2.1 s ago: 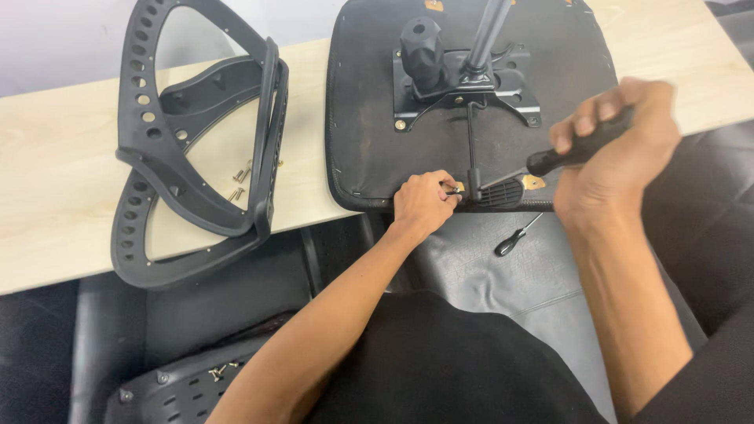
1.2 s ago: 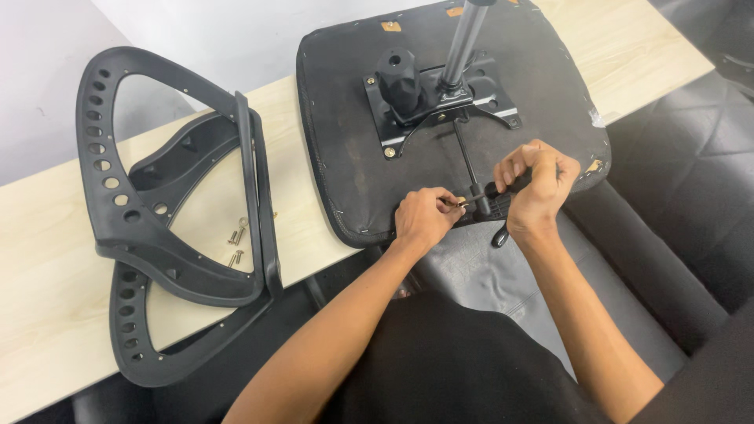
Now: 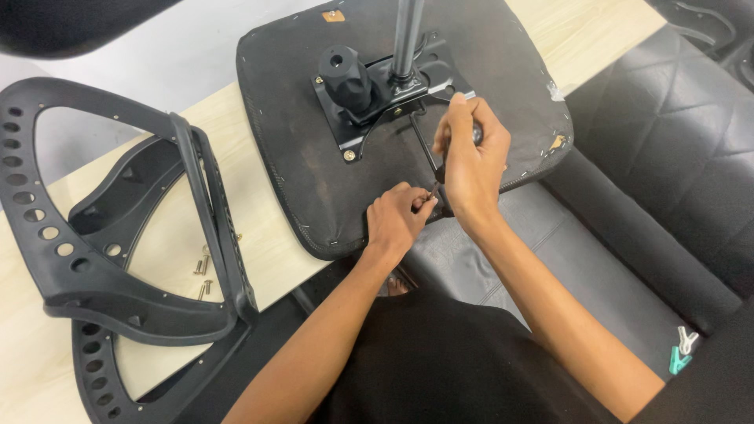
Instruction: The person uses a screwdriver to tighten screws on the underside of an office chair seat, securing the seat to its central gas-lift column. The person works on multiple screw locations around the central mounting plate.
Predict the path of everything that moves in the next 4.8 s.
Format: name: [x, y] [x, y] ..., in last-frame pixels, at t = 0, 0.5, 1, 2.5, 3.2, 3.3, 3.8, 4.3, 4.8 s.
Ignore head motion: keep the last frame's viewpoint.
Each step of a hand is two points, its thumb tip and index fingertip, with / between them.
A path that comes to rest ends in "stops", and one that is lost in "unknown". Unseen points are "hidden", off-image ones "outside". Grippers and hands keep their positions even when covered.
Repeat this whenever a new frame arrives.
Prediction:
left hand: [433, 201]/[425, 203] [427, 202]/[420, 207] [435, 199]/[422, 206] [434, 197]/[423, 199] [424, 234]/[418, 175] [422, 233]/[406, 173] [412, 230]/[409, 170] [419, 216]/[415, 158] [437, 224]/[420, 167]
right hand: [459, 95]/[446, 133] [471, 91]/[447, 136] [446, 95]/[443, 149] [444, 93]/[444, 145] [446, 85]/[441, 138] [445, 86]/[439, 138] [465, 95]/[444, 139] [454, 111]/[440, 145] [476, 96]/[448, 144]

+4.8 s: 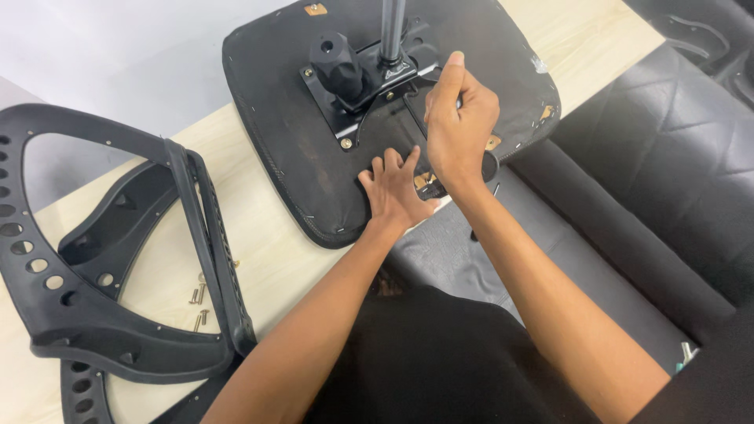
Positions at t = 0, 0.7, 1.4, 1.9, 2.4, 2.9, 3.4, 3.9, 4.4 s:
large black-handled screwdriver: [451, 120] [446, 134] [440, 120] [463, 103] [441, 128] [453, 107] [441, 116] [464, 94] [459, 101]
left hand: [435, 206]/[414, 152] [431, 181]/[424, 179] stops
right hand: [457, 57]/[436, 110] [445, 61]/[444, 118] [426, 56]/[432, 110] [466, 29]/[440, 88] [414, 76]/[439, 121] [443, 52]/[430, 102] [418, 64]/[417, 101] [436, 96]/[474, 42] [434, 99]/[463, 52]

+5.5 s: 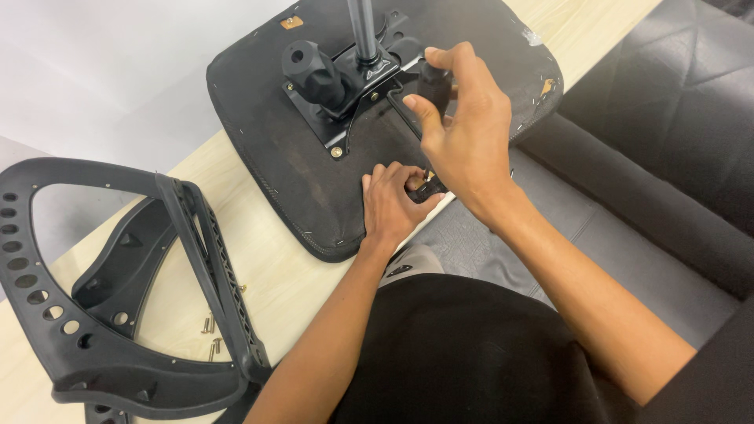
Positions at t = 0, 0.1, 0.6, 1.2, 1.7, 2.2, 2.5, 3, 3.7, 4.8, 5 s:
left hand: [439, 199]/[422, 180] [439, 200]/[422, 179] [442, 200]/[422, 178] [440, 198]/[422, 179] [440, 199]/[421, 179] [440, 198]/[421, 179] [440, 197]/[422, 177] [440, 199]/[422, 179] [433, 178]/[422, 177] stops
right hand: [407, 98]/[434, 61] [412, 91]/[440, 58] [403, 100]/[431, 60] [414, 109]/[421, 55] [404, 106]/[428, 42] [398, 103]/[436, 46] [402, 103]/[430, 45] [400, 100]/[431, 45] [404, 102]/[436, 49] stops

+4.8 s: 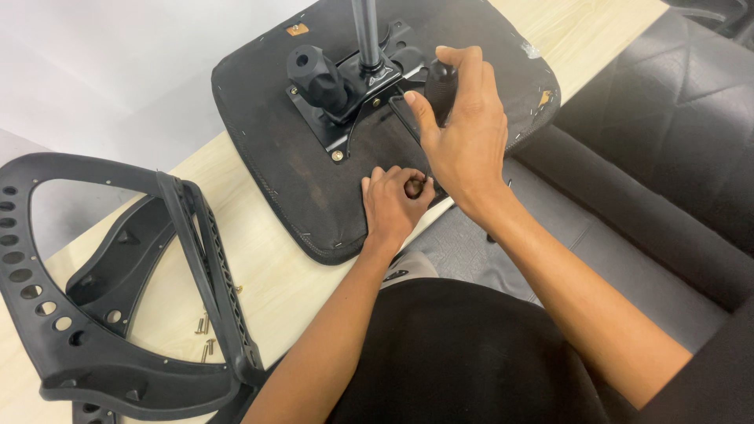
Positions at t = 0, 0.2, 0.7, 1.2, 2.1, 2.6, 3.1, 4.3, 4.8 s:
large black-handled screwdriver: [439, 97] [440, 95] [440, 94] [434, 95] [430, 92] [424, 101] [427, 110] [431, 110] [434, 108]
right hand: [408, 95]/[447, 54] [410, 104]/[445, 59] [412, 95]/[450, 54] [410, 98]/[439, 53] [404, 101]/[420, 48] [411, 92]/[407, 59] [411, 97]/[411, 63] [425, 93]/[403, 63] [427, 88]/[410, 63]

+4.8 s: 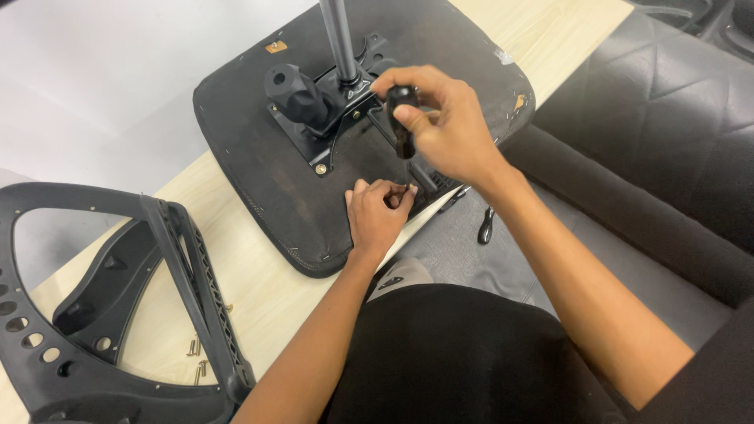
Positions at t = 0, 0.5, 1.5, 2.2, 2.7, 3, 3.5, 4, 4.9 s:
large black-handled screwdriver: [403, 125] [397, 128] [412, 124] [405, 138] [420, 138] [411, 130] [399, 129] [417, 131] [423, 128]
left hand: [415, 191]/[404, 195] [413, 200]/[407, 193] [413, 193]/[407, 190] [410, 198]/[407, 195] [401, 206]/[408, 194] [410, 198]/[406, 196] stops
right hand: [395, 107]/[376, 84] [395, 110]/[367, 88] [389, 96]/[393, 85] [405, 98]/[398, 109] [398, 74]/[428, 112] [412, 48]/[400, 101] [374, 64]/[371, 102] [400, 56]/[399, 105] [404, 49]/[403, 67]

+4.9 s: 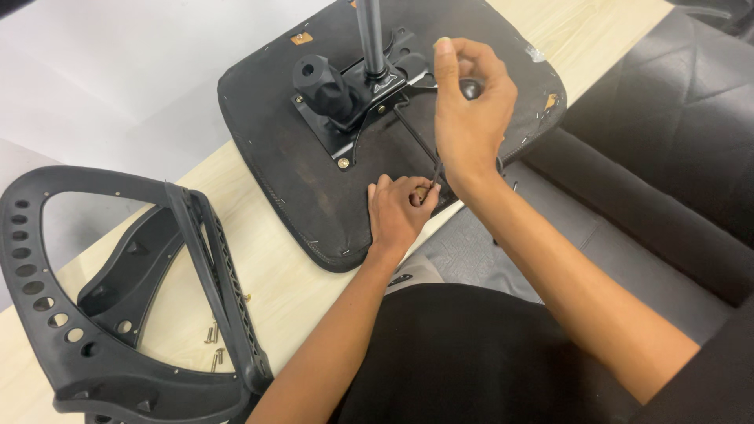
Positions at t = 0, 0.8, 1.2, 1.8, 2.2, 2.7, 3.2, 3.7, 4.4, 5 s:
large black-handled screwdriver: [457, 120] [431, 127] [455, 115] [452, 124] [452, 122] [448, 119] [441, 124] [412, 123] [440, 123] [435, 105]
left hand: [438, 189]/[429, 189] [439, 190]/[430, 191] [438, 191]/[432, 191] [437, 189]/[433, 186] [437, 190]/[432, 188] [439, 191]/[432, 188] [437, 191]/[430, 188] [434, 194]/[415, 207] [439, 184]/[426, 198] [435, 183]/[425, 193]
right hand: [444, 37]/[439, 56] [388, 87]/[393, 105] [435, 44]/[438, 81] [455, 36]/[453, 86] [455, 34]/[446, 79] [422, 49]/[423, 89] [421, 58]/[424, 100] [376, 91]/[384, 113] [404, 101]/[451, 61] [419, 107]/[444, 61]

